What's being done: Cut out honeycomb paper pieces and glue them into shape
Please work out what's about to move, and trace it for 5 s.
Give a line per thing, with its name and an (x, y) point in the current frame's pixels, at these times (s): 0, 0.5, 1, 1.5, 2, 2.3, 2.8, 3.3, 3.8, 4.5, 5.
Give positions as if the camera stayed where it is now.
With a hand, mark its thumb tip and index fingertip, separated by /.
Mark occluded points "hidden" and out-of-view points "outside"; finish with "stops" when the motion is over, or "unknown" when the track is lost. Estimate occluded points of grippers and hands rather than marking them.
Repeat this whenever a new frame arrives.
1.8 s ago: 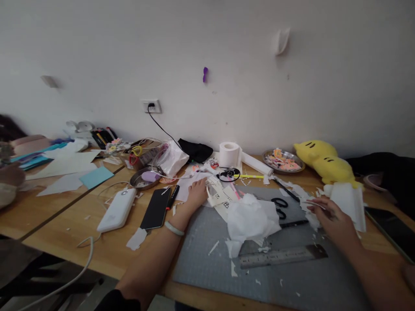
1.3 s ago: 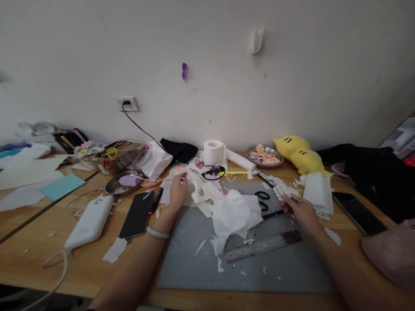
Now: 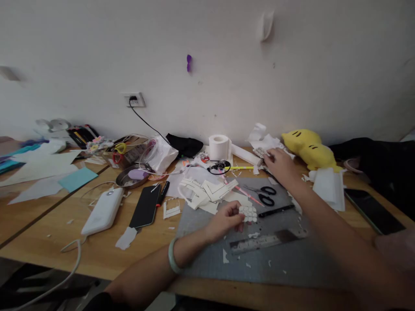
black-handled scissors: (262, 194) (262, 194) (266, 197) (264, 201) (247, 222) stops
crumpled white tissue sheet: (265, 140) (265, 171) stops
white honeycomb-pattern paper piece: (248, 213) (236, 204) (232, 195) (234, 195) (232, 193) (231, 199) (231, 199) (230, 199) (231, 200) (230, 198) (228, 195)
white honeycomb-pattern paper piece: (261, 153) (243, 236) stops
left hand: (250, 218)/(242, 219) (240, 204)/(240, 205) (235, 194)/(236, 196) (241, 204)/(237, 206) (237, 198)/(234, 204) (241, 202)/(238, 213) (241, 201)/(237, 215) (239, 199)/(237, 216) (240, 201)/(237, 217) (237, 197)/(237, 211) (230, 193)/(233, 203)
right hand: (264, 157)/(260, 160) (260, 217)/(250, 217) (265, 201)/(267, 197) (265, 192)/(253, 209) (244, 214)/(239, 231) (245, 212)/(240, 229) (244, 214)/(239, 230) (242, 215)/(239, 231) (240, 215)/(239, 230) stops

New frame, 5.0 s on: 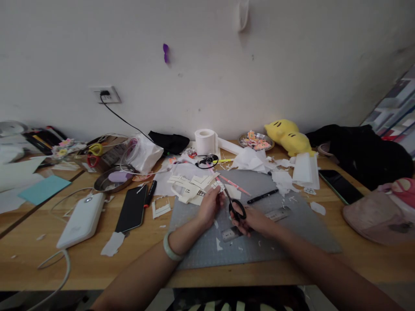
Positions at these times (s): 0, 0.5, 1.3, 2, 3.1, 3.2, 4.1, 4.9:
left hand: (219, 183)/(223, 193) (219, 183)/(218, 191) (222, 186)/(225, 187) (221, 186)/(224, 186) (218, 184)/(221, 184) (219, 184)/(222, 184) (225, 188)/(228, 193) (225, 189)/(228, 190)

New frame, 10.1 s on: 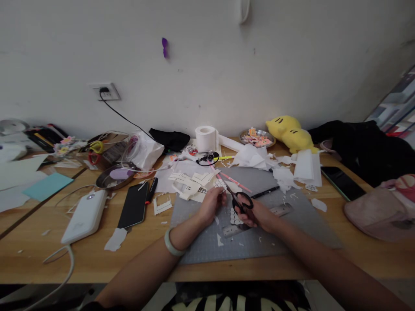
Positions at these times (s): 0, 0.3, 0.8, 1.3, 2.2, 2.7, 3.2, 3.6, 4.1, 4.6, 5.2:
left hand: (225, 184)/(227, 184) (224, 184)/(226, 184) (226, 186)/(228, 185) (228, 188)/(231, 187) (227, 187)/(230, 186) (221, 182)/(224, 182) (222, 183)/(224, 182) (223, 184)/(226, 184) (223, 183)/(225, 183) (218, 180)/(221, 180) (216, 179)/(220, 181)

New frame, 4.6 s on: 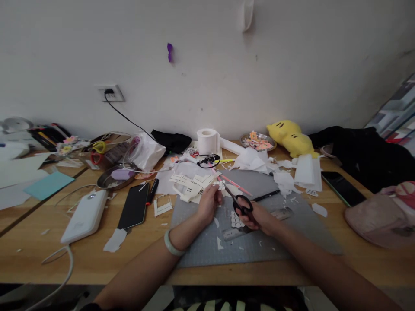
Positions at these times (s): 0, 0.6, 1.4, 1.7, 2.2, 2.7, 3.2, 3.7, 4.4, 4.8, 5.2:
left hand: (219, 183)/(222, 182) (217, 181)/(220, 183) (224, 186)/(226, 188) (226, 188)/(227, 193) (224, 186)/(227, 187) (223, 184)/(226, 184) (222, 184)/(224, 183) (226, 188)/(228, 191) (226, 189)/(228, 190) (227, 189)/(229, 191) (229, 190)/(230, 195)

